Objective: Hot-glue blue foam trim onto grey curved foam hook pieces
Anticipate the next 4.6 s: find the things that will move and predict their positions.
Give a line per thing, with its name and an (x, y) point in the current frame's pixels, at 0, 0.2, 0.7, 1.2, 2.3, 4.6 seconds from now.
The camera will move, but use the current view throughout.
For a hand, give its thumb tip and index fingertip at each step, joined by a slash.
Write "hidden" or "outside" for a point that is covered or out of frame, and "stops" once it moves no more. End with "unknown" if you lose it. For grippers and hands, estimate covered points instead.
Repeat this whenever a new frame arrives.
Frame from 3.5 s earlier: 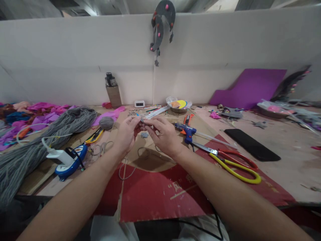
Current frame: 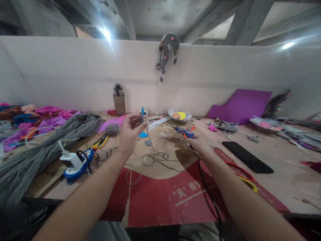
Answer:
grey yarn-wrapped crescent with blue tip: (142, 118) (144, 120) (149, 123) stops
blue hot glue gun: (185, 126) (184, 125) (186, 126) (181, 129) (181, 130) (188, 144)
grey yarn strand: (152, 157) (152, 157) (155, 154) (154, 154) (154, 154) (158, 152)
left hand: (146, 124)/(139, 117) (147, 124)/(141, 119) (153, 130)/(146, 125) (153, 130)/(146, 125) (154, 130)/(146, 125) (156, 132)/(151, 123)

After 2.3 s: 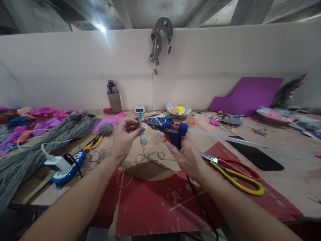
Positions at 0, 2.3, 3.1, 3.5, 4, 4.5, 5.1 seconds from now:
grey yarn-wrapped crescent with blue tip: (140, 123) (140, 123) (141, 124) (142, 125) (142, 125) (145, 125) (147, 128)
blue hot glue gun: (172, 128) (180, 143) stops
left hand: (144, 128)/(136, 123) (147, 130)/(141, 121) (148, 132)/(141, 122) (149, 132)/(142, 123) (150, 132)/(141, 123) (150, 133)/(142, 123) (147, 129)/(146, 123)
right hand: (167, 140)/(165, 136) (147, 128)/(147, 129) (150, 124)/(150, 126) (149, 125)/(149, 125) (148, 124)/(148, 128) stops

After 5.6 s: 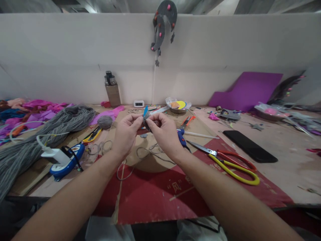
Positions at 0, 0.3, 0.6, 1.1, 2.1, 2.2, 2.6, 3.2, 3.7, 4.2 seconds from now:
grey yarn-wrapped crescent with blue tip: (145, 122) (145, 122) (146, 123) (147, 124) (149, 126) (149, 126) (148, 128) (149, 130) (150, 132) (144, 136)
left hand: (145, 116)/(143, 119) (145, 117)/(142, 119) (144, 117)/(142, 120) (147, 119)/(144, 119) (147, 118)/(143, 122) (146, 118)/(143, 122) (146, 118)/(143, 122) (148, 119)/(144, 123) (151, 122)/(150, 118) (146, 119)/(145, 118)
right hand: (147, 120)/(148, 122) (147, 120)/(148, 123) (147, 121)/(148, 125) (148, 120)/(149, 124) (149, 120)/(150, 125) (149, 121)/(150, 125) (148, 122)/(150, 126) (148, 122)/(150, 120) (151, 118)/(156, 123) (148, 120)/(153, 124)

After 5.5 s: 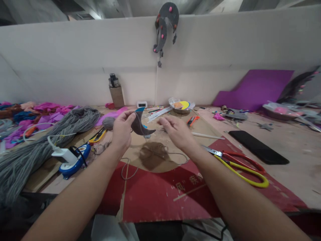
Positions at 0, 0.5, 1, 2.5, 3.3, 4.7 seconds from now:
grey yarn-wrapped crescent with blue tip: (139, 125) (138, 127) (139, 130) (141, 132) (140, 132) (139, 129)
blue hot glue gun: hidden (177, 133) (182, 112) (173, 120) (173, 120) (175, 118)
left hand: (137, 113)/(136, 112) (137, 113)/(137, 112) (141, 115)/(139, 115) (145, 117)/(143, 116) (143, 117)/(141, 115) (142, 114)/(137, 113)
right hand: (160, 119)/(158, 126) (180, 139)/(181, 140) (176, 126)/(177, 119) (170, 132)/(168, 129) (171, 131)/(170, 128) (171, 130)/(172, 126)

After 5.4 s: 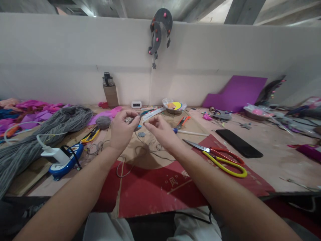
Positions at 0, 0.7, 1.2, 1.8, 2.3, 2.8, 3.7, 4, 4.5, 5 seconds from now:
grey yarn-wrapped crescent with blue tip: (134, 120) (145, 124) (146, 126) (147, 127) (147, 128) (148, 130) (147, 128) (148, 130) (148, 125) (148, 119)
grey yarn strand: (145, 145) (149, 143) (151, 144) (151, 144) (152, 145) (153, 145) (153, 145) (152, 145) stops
left hand: (139, 117)/(138, 116) (146, 119)/(143, 115) (147, 119)/(145, 117) (146, 119)/(143, 119) (146, 121)/(144, 120) (146, 121)/(146, 121) (149, 119)/(147, 123) (150, 121)/(146, 121) (149, 120)/(149, 125) (141, 119)/(142, 121)
right hand: (145, 123)/(150, 123) (148, 122)/(150, 125) (151, 120)/(153, 123) (153, 119)/(154, 122) (152, 119)/(152, 121) (153, 121)/(156, 123) (152, 120)/(154, 123) (151, 120)/(151, 124) (149, 125)/(148, 126) (146, 128)/(145, 124)

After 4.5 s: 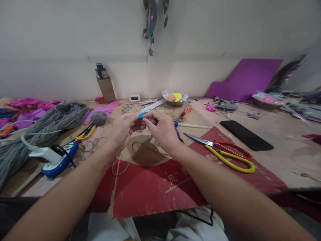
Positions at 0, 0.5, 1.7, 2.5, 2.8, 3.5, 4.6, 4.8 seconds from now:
grey yarn-wrapped crescent with blue tip: (142, 119) (142, 113) (151, 123) (156, 126) (157, 125) (156, 126) (155, 130) (155, 130)
small blue foam piece: hidden hidden hidden hidden (135, 122) (137, 121) (145, 123) (144, 122)
grey yarn strand: (147, 141) (146, 141) (141, 137) (145, 138) stops
left hand: (142, 114)/(144, 119) (136, 114)/(136, 115) (144, 115)/(145, 119) (138, 113)/(137, 117) (140, 115)/(138, 116) (132, 107)/(130, 121) (146, 123)/(144, 127) (146, 122)/(143, 127)
right hand: (144, 120)/(143, 121) (141, 123)/(139, 119) (148, 114)/(147, 116) (149, 116)/(152, 120) (150, 114)/(153, 118) (149, 115)/(152, 120) (148, 118)/(151, 124) (147, 118)/(149, 125)

